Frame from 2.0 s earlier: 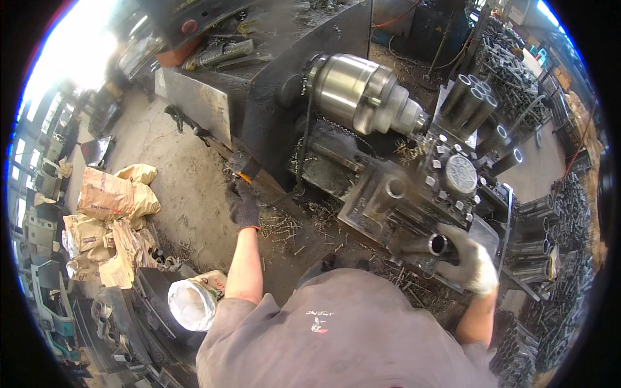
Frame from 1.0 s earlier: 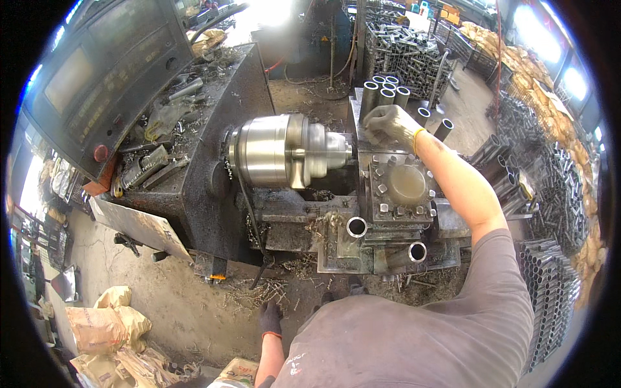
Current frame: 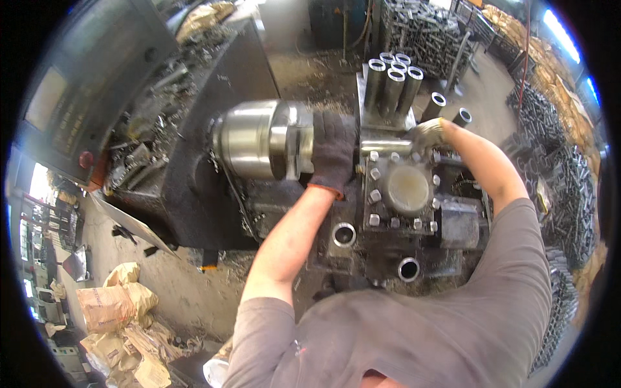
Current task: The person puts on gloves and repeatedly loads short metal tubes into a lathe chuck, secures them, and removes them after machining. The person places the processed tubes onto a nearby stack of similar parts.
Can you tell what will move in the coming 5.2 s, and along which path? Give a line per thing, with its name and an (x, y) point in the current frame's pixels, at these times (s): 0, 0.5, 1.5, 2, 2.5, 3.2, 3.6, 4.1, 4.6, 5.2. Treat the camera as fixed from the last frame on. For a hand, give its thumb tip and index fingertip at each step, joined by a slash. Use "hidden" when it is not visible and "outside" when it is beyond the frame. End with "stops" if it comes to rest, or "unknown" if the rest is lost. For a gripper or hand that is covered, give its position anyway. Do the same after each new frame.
short steel tube: (343, 238) (339, 227) (364, 148) (315, 144) (329, 142) (329, 142) (329, 142) hidden hidden hidden
short steel tube: (384, 146) hidden hidden (391, 148) (452, 129) (371, 334) (308, 335) outside outside outside
left hand: (347, 141)/(347, 121) (357, 240)/(346, 220) (191, 274)/(206, 277) (195, 271)/(205, 276) (133, 202)/(115, 193) (336, 321)/(334, 286) (306, 358)/(301, 357) outside outside outside
right hand: (412, 157)/(403, 152) (378, 143)/(367, 129) (388, 158)/(387, 151) (347, 150)/(328, 132) (433, 131)/(437, 122) (351, 342)/(342, 331) (311, 351)/(300, 332) outside outside outside

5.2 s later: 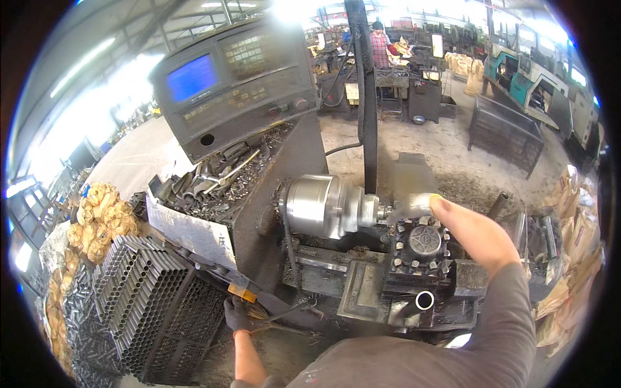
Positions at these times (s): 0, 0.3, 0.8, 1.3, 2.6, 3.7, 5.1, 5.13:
short steel tube: (416, 304) (416, 304) (416, 304) (416, 304) (416, 304) (395, 219) (375, 213) (375, 213)
left hand: (236, 297)/(236, 297) (241, 302)/(239, 300) (269, 330)/(265, 328) (281, 330)/(279, 328) (318, 320)/(317, 321) (234, 315)/(243, 314) (284, 138)/(269, 114) (285, 134)/(270, 110)
right hand: (395, 224)/(398, 203) (394, 220)/(392, 216) (417, 188)/(413, 181) (385, 225)/(387, 218) (436, 318)/(442, 293) (420, 229)/(423, 225) (478, 348)/(481, 347) (474, 351)/(476, 350)

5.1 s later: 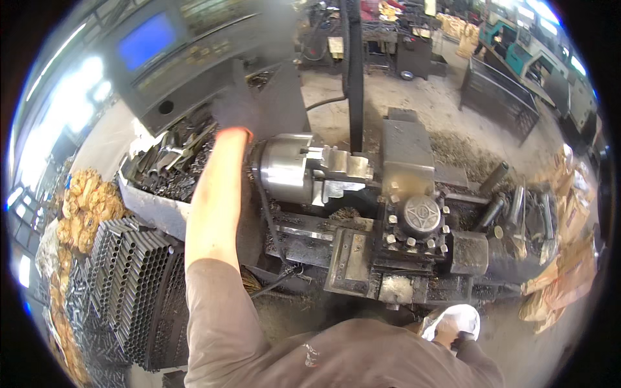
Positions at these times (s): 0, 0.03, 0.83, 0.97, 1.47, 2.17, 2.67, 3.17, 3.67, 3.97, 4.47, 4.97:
short steel tube: hidden hidden hidden hidden hidden hidden hidden (104, 271) (123, 352) outside hidden hidden
short steel tube: hidden hidden hidden hidden hidden hidden hidden (109, 261) (129, 343) outside hidden hidden
left hand: (254, 95)/(236, 69) (256, 89)/(237, 64) outside outside outside outside outside (200, 383)/(208, 386) (168, 377)/(172, 370) outside unknown
right hand: (469, 319)/(471, 318) (464, 322)/(467, 321) (346, 302)/(348, 298) (317, 301)/(317, 296) (279, 341)/(281, 339) (236, 339)/(237, 337) (115, 292)/(110, 276) (113, 277)/(110, 269) (124, 334)/(130, 338) outside unknown

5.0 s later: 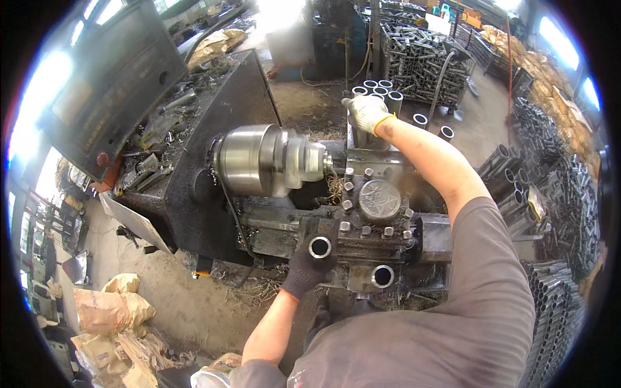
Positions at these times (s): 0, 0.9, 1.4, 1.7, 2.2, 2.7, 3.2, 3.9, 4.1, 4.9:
short steel tube: (320, 160) (320, 160) (320, 160) (320, 160) (337, 157) (344, 160) (351, 163) (375, 167) hidden hidden
short steel tube: (319, 250) (319, 248) (319, 248) (319, 248) (319, 248) (319, 248) (319, 248) (326, 253) (316, 200) (352, 168)
tangle of metal shavings: (336, 184) (339, 165) hidden hidden hidden hidden hidden hidden hidden hidden
left hand: (340, 253)/(331, 241) (226, 298)/(219, 284) (233, 284)/(227, 269) (245, 260)/(236, 239) (346, 164)/(344, 150) (341, 149)/(332, 133) (340, 164)/(333, 151) (333, 264)/(329, 242) (335, 222)/(333, 205) (234, 269)/(242, 273)
right hand: (353, 119)/(352, 108) (347, 158)/(344, 160) (339, 117)/(337, 113) (351, 146)/(348, 140) (361, 174)/(356, 168) (381, 151)/(376, 152) (369, 170)/(364, 158) (381, 149)/(375, 136) (331, 163)/(325, 163) (379, 181)/(382, 178)

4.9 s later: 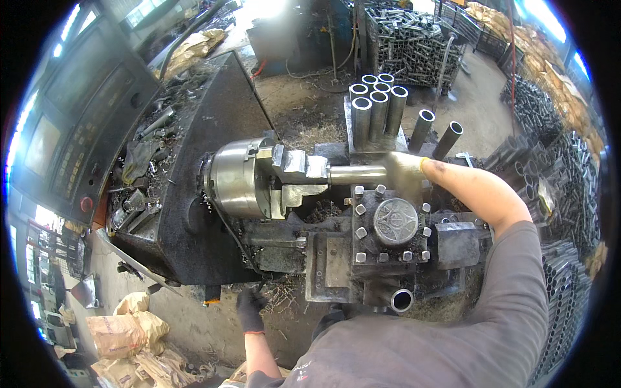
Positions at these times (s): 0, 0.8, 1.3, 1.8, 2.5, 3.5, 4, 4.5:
short steel tube: hidden (389, 165) (492, 156) (428, 355) outside outside stops
short steel tube: (357, 175) (323, 173) (323, 173) (323, 173) hidden hidden hidden hidden
left hand: (244, 290)/(252, 292) (205, 300)/(213, 301) (122, 182)/(103, 173) (323, 337)/(323, 306) outside outside outside outside
right hand: (387, 185)/(389, 181) (407, 173)/(405, 168) (481, 155)/(487, 140) (381, 368)/(372, 369) outside/(287, 387) outside unknown

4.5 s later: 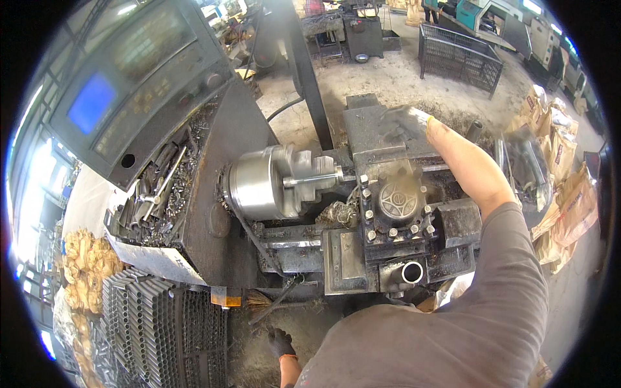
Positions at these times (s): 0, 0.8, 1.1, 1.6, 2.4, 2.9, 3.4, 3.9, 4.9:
short steel tube: (403, 275) (403, 275) (403, 275) (403, 275) (403, 275) (403, 275) (396, 275) (364, 156) (331, 172)
short steel tube: (318, 178) (318, 178) (318, 178) (333, 175) (355, 171) (494, 274) hidden hidden hidden
left hand: (273, 326)/(274, 327) (292, 302)/(291, 299) (296, 283)/(292, 276) (344, 181)/(339, 155) (345, 184)/(341, 160) (306, 195)/(293, 165) (273, 189)/(267, 148) (266, 282)/(272, 275) (220, 316)/(219, 312)
right hand: (379, 135)/(369, 128) (404, 165)/(406, 161) (413, 91)/(413, 90) (346, 183)/(344, 173) (379, 179)/(382, 173) (486, 271)/(493, 267) (395, 286)/(396, 266) (396, 160)/(395, 151) (421, 165)/(416, 158)

